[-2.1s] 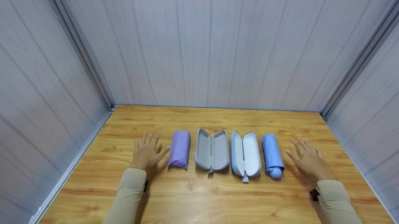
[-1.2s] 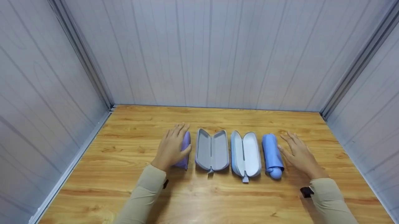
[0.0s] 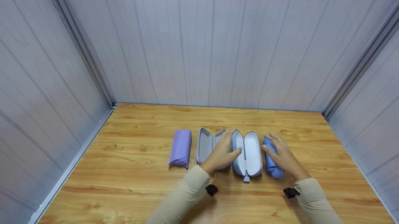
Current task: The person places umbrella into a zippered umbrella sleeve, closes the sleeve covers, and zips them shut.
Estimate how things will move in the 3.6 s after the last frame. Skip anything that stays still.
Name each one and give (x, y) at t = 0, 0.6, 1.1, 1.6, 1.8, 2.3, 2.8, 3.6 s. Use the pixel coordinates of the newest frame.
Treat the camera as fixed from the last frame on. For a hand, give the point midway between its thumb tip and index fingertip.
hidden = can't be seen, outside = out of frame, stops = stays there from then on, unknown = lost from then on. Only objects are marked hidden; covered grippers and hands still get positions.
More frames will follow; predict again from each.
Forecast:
right hand: (262, 139) (259, 142) (256, 142) (255, 144) (255, 144) (257, 145) (257, 144) (272, 141)

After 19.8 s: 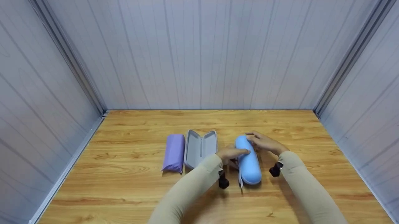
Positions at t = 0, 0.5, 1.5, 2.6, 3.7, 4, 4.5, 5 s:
right hand: (244, 134) (236, 133) (237, 132) (240, 131) (245, 136) (246, 137) (248, 140) (250, 142)

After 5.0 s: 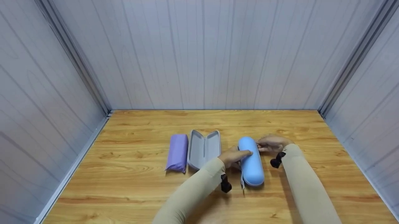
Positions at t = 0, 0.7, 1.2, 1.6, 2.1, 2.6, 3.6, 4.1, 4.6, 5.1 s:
right hand: (253, 142) (253, 143) (250, 139) (253, 141) (251, 139) (252, 140) (254, 144) (254, 145) (256, 148) (257, 150)

